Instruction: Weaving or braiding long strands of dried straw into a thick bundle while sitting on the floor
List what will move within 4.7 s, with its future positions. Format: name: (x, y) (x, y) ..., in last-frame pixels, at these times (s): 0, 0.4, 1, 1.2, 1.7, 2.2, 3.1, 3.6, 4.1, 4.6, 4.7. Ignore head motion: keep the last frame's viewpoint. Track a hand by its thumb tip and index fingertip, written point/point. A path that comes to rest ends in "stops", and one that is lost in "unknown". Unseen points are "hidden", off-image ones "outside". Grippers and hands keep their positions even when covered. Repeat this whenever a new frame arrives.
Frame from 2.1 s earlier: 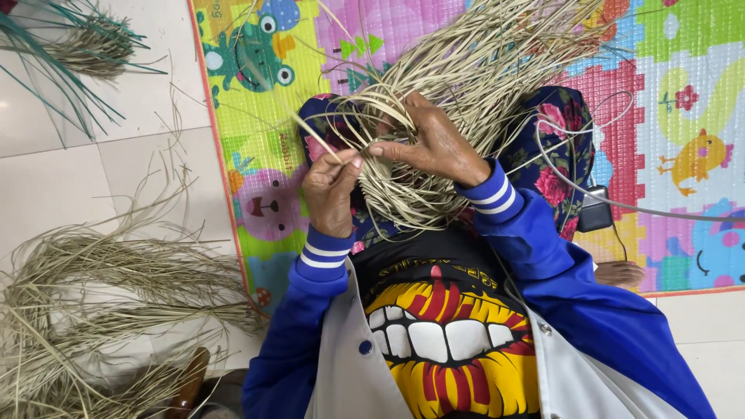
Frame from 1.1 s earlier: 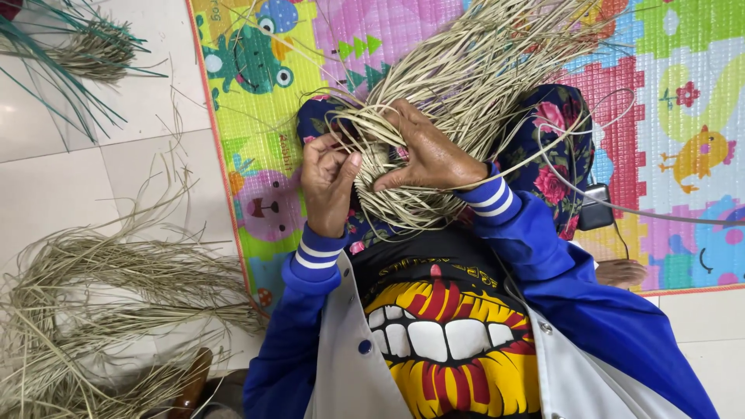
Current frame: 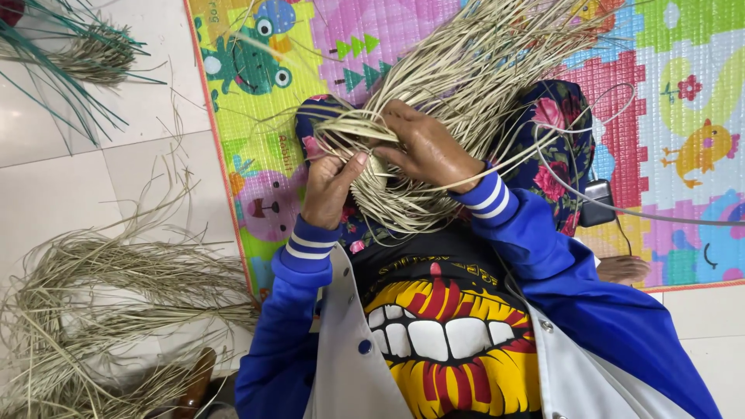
left hand: (366, 154)/(370, 155) (364, 154)/(368, 153) (370, 150)/(372, 156) (372, 150)/(374, 161) (372, 155)/(375, 156) (376, 152)/(380, 155) (373, 162)/(379, 147) (370, 164)/(367, 136) (381, 169)/(378, 146) (373, 169)/(378, 163) (371, 168)/(376, 162)
right hand: (377, 154)/(378, 135) (398, 115)/(402, 105) (396, 131)/(399, 117) (379, 159)/(379, 142) (385, 158)/(386, 148) (380, 161)/(393, 147) (390, 156)/(389, 146) (379, 154)/(373, 135) (375, 160)/(387, 147) (365, 158)/(387, 147) (364, 157)/(381, 146)

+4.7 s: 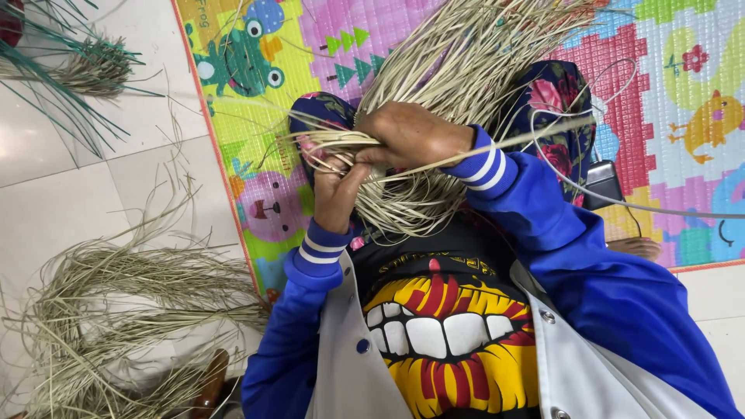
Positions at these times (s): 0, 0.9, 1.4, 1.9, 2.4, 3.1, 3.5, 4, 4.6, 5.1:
partly woven straw bundle: (428, 98) (429, 111) (437, 108) (439, 110) (457, 110) (440, 113) (428, 105) stops
left hand: (367, 169)/(372, 163) (367, 157)/(366, 160) (385, 161)/(383, 166) (395, 159)/(387, 165) (415, 163)/(408, 156) (355, 158)/(385, 145) (296, 172)/(341, 175) (245, 172)/(253, 158) (359, 158)/(358, 162) (354, 160)/(363, 175)
right hand: (359, 159)/(376, 147) (442, 233)/(446, 227) (400, 171)/(405, 164) (396, 192)/(405, 195) (308, 278)/(303, 271) (304, 303)/(282, 277) (384, 161)/(375, 131) (386, 169)/(378, 133) (385, 181)/(379, 162) (383, 190)/(388, 182)

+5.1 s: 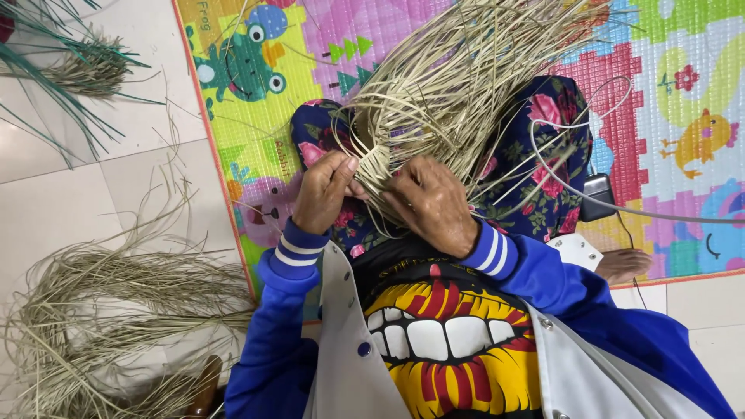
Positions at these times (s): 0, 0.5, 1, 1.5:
left hand: (354, 160)/(362, 175) (364, 168)/(369, 175) (362, 175)/(369, 177) (373, 172)/(377, 184)
right hand: (382, 191)/(388, 183) (376, 173)/(374, 166) (377, 186)/(376, 181) (392, 172)/(392, 166)

